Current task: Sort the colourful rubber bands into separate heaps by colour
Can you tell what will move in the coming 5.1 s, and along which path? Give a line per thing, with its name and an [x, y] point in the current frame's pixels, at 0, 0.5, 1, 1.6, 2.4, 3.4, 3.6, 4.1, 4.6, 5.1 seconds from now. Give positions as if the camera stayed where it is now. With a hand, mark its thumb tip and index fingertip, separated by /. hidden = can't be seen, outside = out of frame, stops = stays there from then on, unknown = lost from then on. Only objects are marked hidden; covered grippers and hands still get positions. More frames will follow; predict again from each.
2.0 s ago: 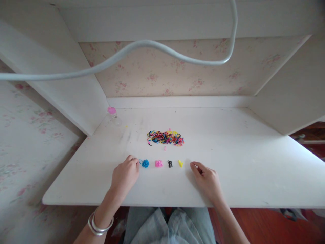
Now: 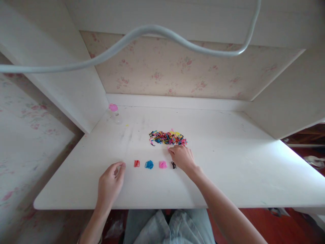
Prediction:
pink rubber band: [168, 149] [165, 161] [163, 165] hidden hidden hidden hidden hidden hidden hidden
pink rubber band: [151, 142] [151, 142] [151, 142] [151, 142] [151, 140] [164, 164] hidden hidden hidden hidden
black rubber band: [153, 144] [153, 144] [153, 144] [153, 144] [153, 144] [153, 144] [153, 144] [153, 144] [152, 144] [179, 161]
left hand: [124, 165]/[123, 165] [125, 165]/[125, 164] [125, 165]/[125, 164] [146, 149]/[146, 150] [149, 139]/[149, 140] [165, 167]/[163, 167] [161, 169]/[159, 168] [128, 175]/[127, 178] [130, 177]/[129, 177] [133, 177]/[131, 178]
right hand: [171, 150]/[171, 155] [170, 162]/[167, 164] [167, 168]/[164, 170] [195, 165]/[192, 166] [196, 166]/[191, 167] [196, 166]/[191, 167] [195, 166]/[191, 167] [165, 151]/[162, 152] [156, 144]/[155, 146] [182, 165]/[178, 167]

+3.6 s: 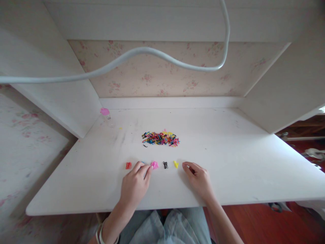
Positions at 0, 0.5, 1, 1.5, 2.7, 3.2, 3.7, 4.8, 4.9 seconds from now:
black rubber band: [145, 146] [145, 146] [144, 145] [170, 161] hidden hidden hidden hidden hidden
left hand: [150, 170]/[150, 169] [118, 177]/[118, 180] [121, 179]/[120, 180] [123, 180]/[122, 180] stops
right hand: [185, 165]/[182, 166] [155, 151]/[153, 152] [147, 145]/[147, 148] [172, 165]/[169, 166] [181, 142]/[178, 142] [176, 138]/[174, 138] stops

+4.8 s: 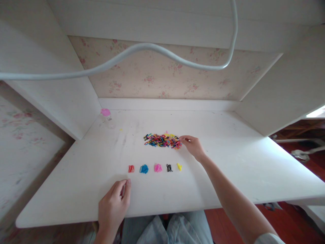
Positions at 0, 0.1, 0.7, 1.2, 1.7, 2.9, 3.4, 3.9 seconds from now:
black rubber band: [179, 138] [180, 140] [171, 169] hidden hidden hidden hidden hidden
black rubber band: hidden hidden hidden hidden [179, 139] [171, 169] hidden hidden
left hand: [129, 183]/[127, 184] [129, 183]/[127, 184] [130, 184]/[127, 184] [130, 184]/[128, 184] [130, 184]/[128, 184] [130, 184]/[128, 184] [134, 171]/[133, 175] [145, 142]/[145, 143]
right hand: [181, 139]/[179, 139] [182, 140]/[180, 140] [174, 172]/[171, 171] [186, 155]/[183, 155] [182, 140]/[178, 140] [175, 173]/[171, 172] [196, 167]/[192, 168] [196, 167]/[191, 168]

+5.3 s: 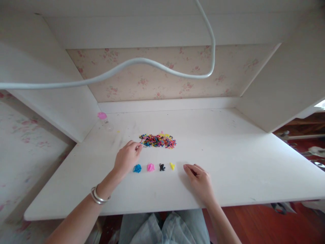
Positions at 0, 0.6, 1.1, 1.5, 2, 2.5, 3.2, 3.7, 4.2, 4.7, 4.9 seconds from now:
black rubber band: [142, 145] [162, 167] [163, 167] hidden hidden hidden hidden hidden hidden hidden hidden
black rubber band: hidden hidden hidden hidden hidden [166, 145] [166, 150] [161, 167] hidden hidden hidden
left hand: [141, 146]/[141, 148] [161, 170]/[160, 174] [162, 171]/[161, 174] [131, 176]/[129, 176] [116, 180]/[114, 182] [116, 181]/[114, 182] [117, 181]/[115, 182] [118, 181]/[115, 182] [126, 169]/[125, 172] [144, 143]/[145, 140] [144, 143]/[146, 141]
right hand: [186, 166]/[183, 169] [186, 166]/[183, 169] [186, 166]/[183, 169] [184, 164]/[181, 167] [167, 150]/[167, 152] [167, 145]/[168, 149] [168, 151]/[167, 154] [163, 169]/[162, 170] [179, 163]/[178, 170] stops

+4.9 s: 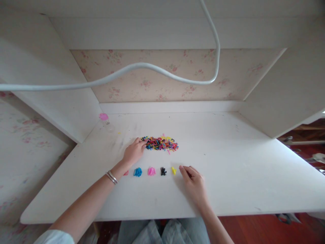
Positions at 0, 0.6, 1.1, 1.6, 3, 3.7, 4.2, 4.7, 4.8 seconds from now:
black rubber band: hidden hidden [142, 141] [146, 142] [166, 169] stops
left hand: [145, 145]/[147, 144] [146, 146]/[146, 145] [142, 142]/[143, 142] [146, 146]/[146, 145] [148, 179]/[147, 178] [121, 185]/[120, 184] stops
right hand: [182, 167]/[179, 174] [181, 167]/[179, 175] [181, 167]/[179, 174] [181, 168]/[178, 174] [180, 170]/[177, 175] [166, 173]/[165, 173] [167, 173]/[164, 174] [172, 174]/[169, 175] [172, 175]/[168, 176]

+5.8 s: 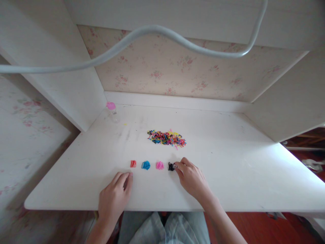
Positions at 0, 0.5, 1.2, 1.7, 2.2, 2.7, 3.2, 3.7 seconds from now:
black rubber band: [175, 165] [174, 165] [178, 178] [178, 174] [177, 169] [174, 166] hidden hidden
left hand: [130, 177]/[129, 176] [130, 177]/[129, 176] [130, 177]/[129, 176] [131, 178]/[129, 177] [130, 177]/[129, 177] [131, 177]/[129, 177] [131, 177]/[129, 177] [139, 168]/[138, 170]
right hand: [178, 168]/[174, 167] [179, 166]/[175, 167] [179, 164]/[175, 168] [183, 178]/[179, 178] [181, 175]/[179, 176] [178, 172]/[175, 172] [179, 172]/[174, 171] [194, 168]/[190, 169]

